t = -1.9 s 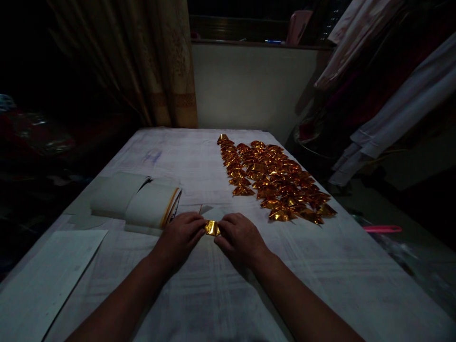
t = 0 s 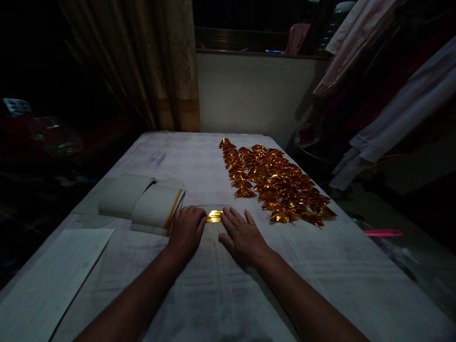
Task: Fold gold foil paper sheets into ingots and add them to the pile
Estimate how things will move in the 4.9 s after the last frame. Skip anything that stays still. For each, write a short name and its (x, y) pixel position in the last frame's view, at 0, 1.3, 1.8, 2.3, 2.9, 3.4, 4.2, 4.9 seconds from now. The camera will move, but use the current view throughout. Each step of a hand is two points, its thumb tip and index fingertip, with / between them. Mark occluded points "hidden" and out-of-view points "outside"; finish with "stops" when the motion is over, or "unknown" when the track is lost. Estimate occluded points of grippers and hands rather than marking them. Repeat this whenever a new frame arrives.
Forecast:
folded gold foil paper ingot: (214, 216) (219, 218) (221, 220) (220, 223) (225, 223) stops
left hand: (204, 218)/(205, 220) (214, 225)/(210, 224) (214, 230)/(218, 231) (220, 236)/(216, 236) (219, 229)/(220, 234) (223, 233)/(223, 236) (227, 239)/(225, 242) (224, 232)/(223, 236)
right hand: (218, 235)/(218, 214) (229, 235)/(230, 216) (239, 232)/(232, 217) (238, 235)/(226, 222) (230, 235)/(230, 234) (231, 226)/(232, 227) stops

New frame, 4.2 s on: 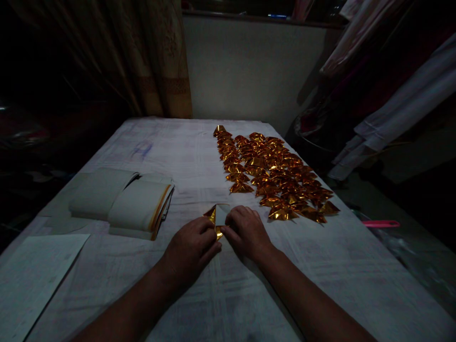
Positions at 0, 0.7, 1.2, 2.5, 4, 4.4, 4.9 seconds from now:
left hand: (220, 242)/(218, 244) (218, 233)/(216, 238) (211, 239)/(213, 240) (205, 232)/(213, 232) (221, 248)/(227, 243) (220, 248)/(225, 246) (208, 240)/(214, 237)
right hand: (223, 227)/(227, 226) (223, 227)/(227, 226) (234, 217)/(232, 212) (227, 220)/(223, 220) (232, 222)/(230, 213) (232, 220)/(227, 217) (224, 235)/(220, 224)

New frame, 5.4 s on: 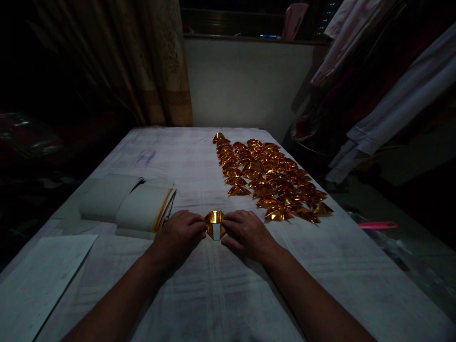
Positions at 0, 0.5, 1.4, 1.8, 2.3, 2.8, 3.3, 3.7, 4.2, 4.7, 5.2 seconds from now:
left hand: (203, 232)/(207, 229) (202, 229)/(205, 231) (208, 237)/(208, 229) (202, 227)/(207, 227) (204, 226)/(207, 227) (205, 220)/(202, 225) (204, 217)/(204, 216) (205, 220)/(214, 212) (199, 223)/(210, 215) (198, 221)/(210, 214) (195, 233)/(207, 219)
right hand: (223, 238)/(217, 226) (220, 237)/(217, 231) (223, 232)/(213, 220) (223, 236)/(218, 219) (226, 227)/(221, 224) (227, 218)/(226, 219) (229, 215)/(226, 216) (212, 230)/(211, 210) (215, 231)/(217, 209) (219, 234)/(221, 214) unknown

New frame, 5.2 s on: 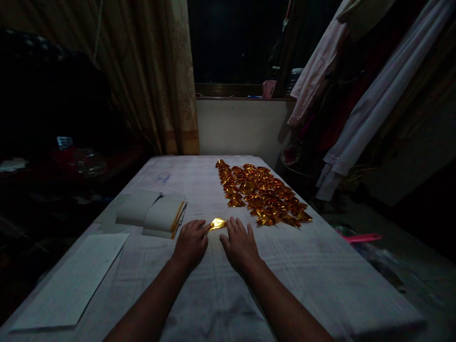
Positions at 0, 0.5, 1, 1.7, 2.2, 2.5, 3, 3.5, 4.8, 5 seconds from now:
left hand: (203, 235)/(212, 224) (203, 235)/(211, 225) (209, 233)/(212, 226) (211, 230)/(212, 228) (211, 229)/(212, 228) (211, 228)/(211, 229) (207, 228)/(209, 228) (209, 227)/(205, 232) (209, 226)/(209, 231) (212, 226)/(211, 231)

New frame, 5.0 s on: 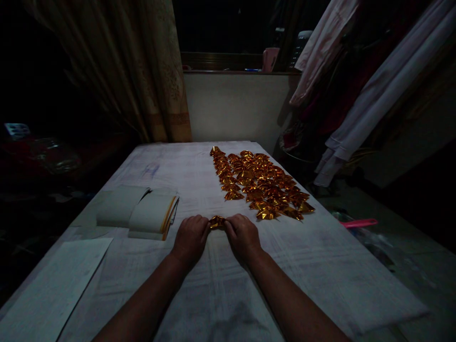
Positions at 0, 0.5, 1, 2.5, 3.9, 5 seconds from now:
folded gold foil paper ingot: (217, 222) (223, 214) (234, 205) stops
gold foil sheet with pale backing: (152, 212) (152, 212) (152, 212) (153, 211) (183, 217) (198, 218)
left hand: (208, 224)/(207, 230) (211, 220)/(208, 223) (208, 220)/(207, 225) (161, 216)/(151, 204) (185, 227)/(190, 215) (182, 225)/(185, 213)
right hand: (227, 222)/(224, 226) (235, 211)/(234, 214) (245, 201)/(245, 205) (197, 221)/(195, 221) (196, 213)/(199, 201) (205, 237)/(202, 229)

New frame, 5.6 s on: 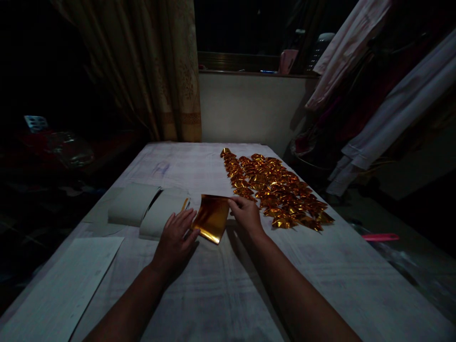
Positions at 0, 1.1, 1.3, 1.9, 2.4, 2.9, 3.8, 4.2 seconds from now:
gold foil sheet with pale backing: (212, 219) (220, 243) (218, 246) (217, 242) (221, 242) (221, 241) (220, 230) (219, 230)
left hand: (195, 230)/(197, 213) (215, 247)/(221, 238) (214, 241)/(219, 239) (215, 242)/(213, 221) (223, 242)/(223, 224) (219, 250)/(217, 227) (211, 229)/(210, 215) (210, 228)/(212, 221)
right hand: (228, 199)/(224, 201) (237, 242)/(228, 233) (226, 243)/(220, 227) (221, 237)/(220, 220) (227, 238)/(224, 221) (248, 254)/(230, 230) (232, 225)/(230, 225) (231, 224)/(230, 222)

